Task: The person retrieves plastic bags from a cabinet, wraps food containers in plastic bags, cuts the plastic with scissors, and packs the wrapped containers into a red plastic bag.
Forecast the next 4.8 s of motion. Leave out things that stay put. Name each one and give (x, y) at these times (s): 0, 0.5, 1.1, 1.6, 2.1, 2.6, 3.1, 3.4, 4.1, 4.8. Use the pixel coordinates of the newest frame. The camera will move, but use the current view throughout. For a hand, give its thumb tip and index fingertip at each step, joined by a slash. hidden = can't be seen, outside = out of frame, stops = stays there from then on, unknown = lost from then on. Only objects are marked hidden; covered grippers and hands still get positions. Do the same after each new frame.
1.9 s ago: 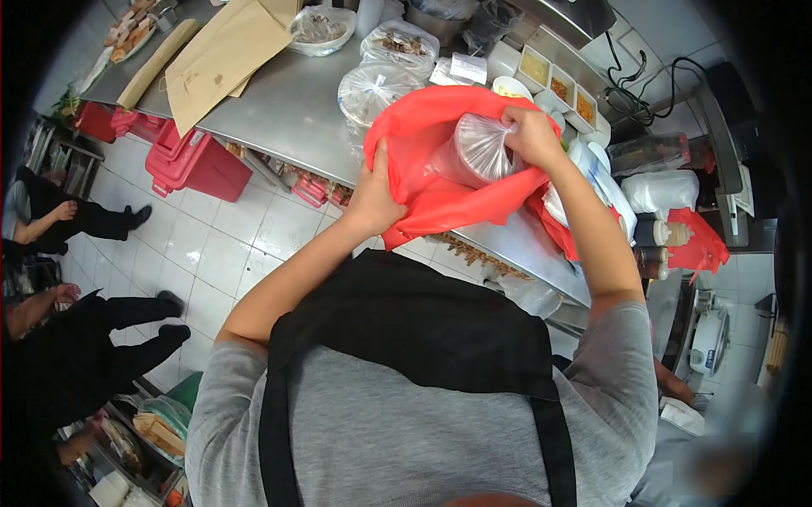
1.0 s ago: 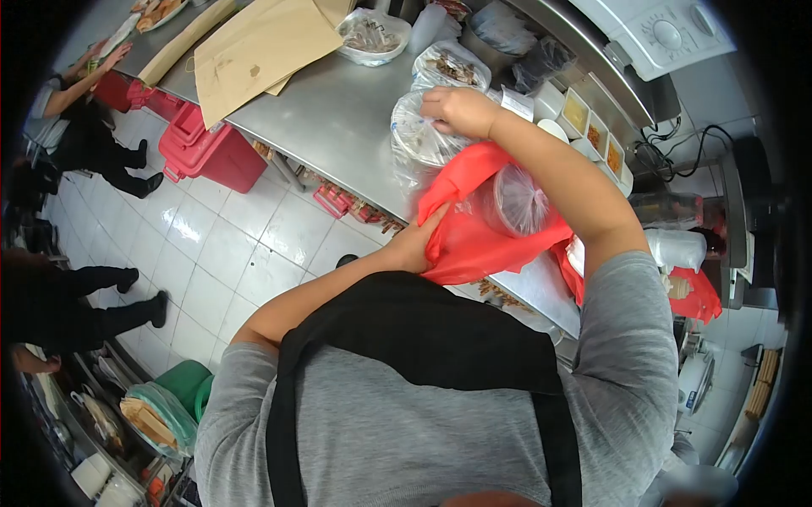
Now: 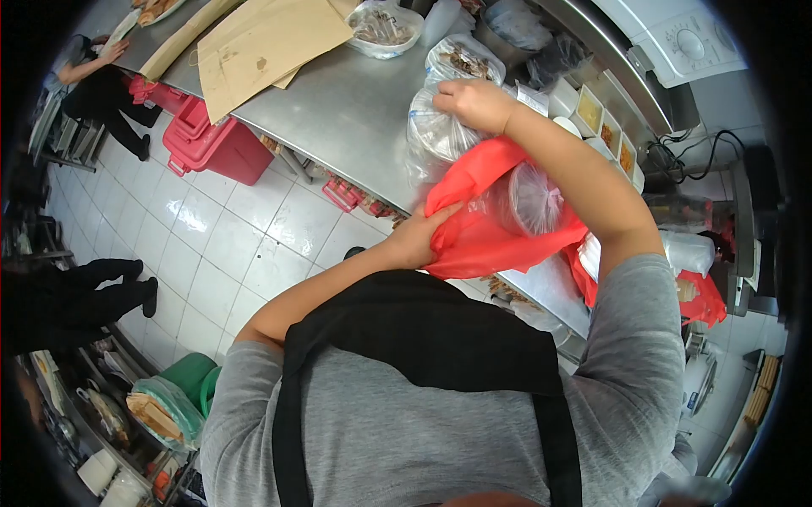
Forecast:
red plastic carrier bag: (500, 213) (505, 218) (497, 209) (505, 173) (499, 156) (487, 141) (487, 141) (531, 167) (500, 149) (500, 149)
plastic-wrapped round food container: (533, 199) (533, 199) (533, 199) (533, 199) (533, 199) (527, 172) (522, 172) (546, 186) stops
plastic-wrapped round food container: (443, 125) (503, 162) (489, 244) (540, 197) (540, 197) (490, 146) (472, 141) stops
left hand: (434, 256)/(456, 203) (442, 256)/(440, 211) (419, 245)/(407, 182) (428, 115)/(444, 60) (438, 80)/(476, 80) (497, 135)/(488, 126) (485, 129)/(476, 114) (443, 144)/(495, 109) (604, 339)/(620, 326) (645, 462)/(641, 457)
right hand: (454, 109)/(444, 105) (514, 118)/(507, 107) (487, 219)/(479, 211) (605, 210)/(613, 199) (570, 237)/(556, 222) (539, 160)/(536, 155) (536, 162)/(543, 155) (630, 236)/(630, 223) (631, 276)/(637, 269) (632, 272)/(638, 262)

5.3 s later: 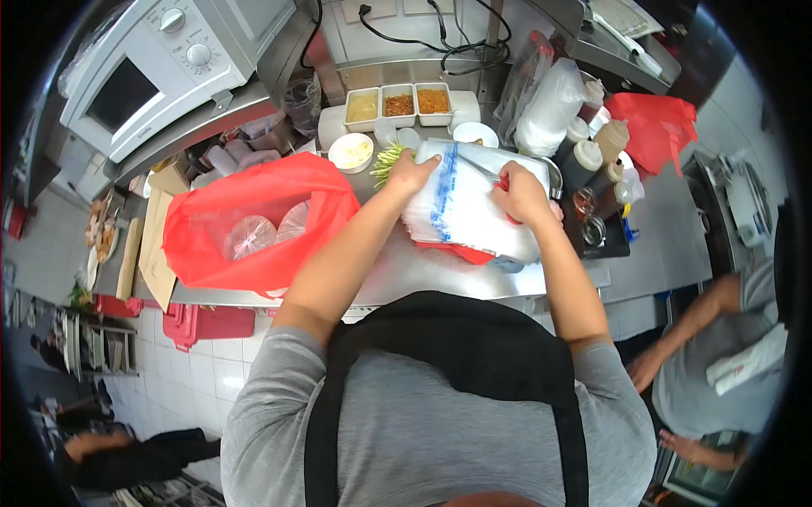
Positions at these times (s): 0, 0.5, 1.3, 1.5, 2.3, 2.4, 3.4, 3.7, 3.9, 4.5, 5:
red-handled scissors: (497, 181) (515, 198) (469, 185) (466, 193) hidden hidden hidden (483, 202) stops
pack of clear plastic bags with blue print: (472, 200) (474, 189) (229, 408) (287, 469) (344, 426) (341, 432) outside outside (479, 487) (553, 367) (664, 270)
left hand: (439, 160)/(410, 154) (456, 159)/(448, 134) (215, 474)/(202, 458) outside/(275, 504) (430, 501)/(385, 484) outside/(382, 497) outside outside outside (600, 397)/(560, 399) (678, 343)/(685, 318)
right hand: (499, 190)/(506, 180) (518, 206)/(515, 197) (480, 193)/(472, 174) (457, 212)/(449, 186) (340, 381)/(321, 383) (337, 383)/(315, 384) outside outside (541, 498)/(507, 499) (596, 383)/(579, 375) (675, 289)/(666, 280)

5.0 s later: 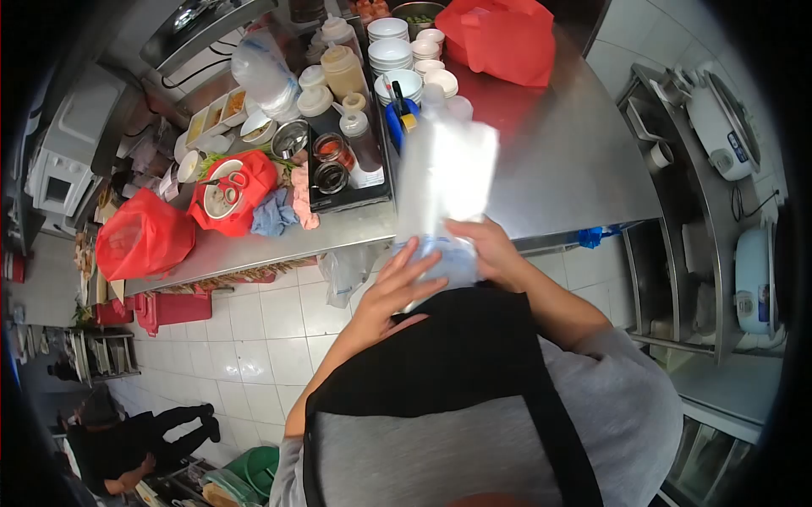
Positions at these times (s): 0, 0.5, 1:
pack of clear plastic bags with blue print: (444, 196) (544, 157) (517, 149)
left hand: (428, 312)/(433, 269) (492, 188)/(501, 185) (492, 159)/(481, 154)
right hand: (449, 223)/(438, 211) (545, 171)/(533, 165) (514, 170)/(502, 179)

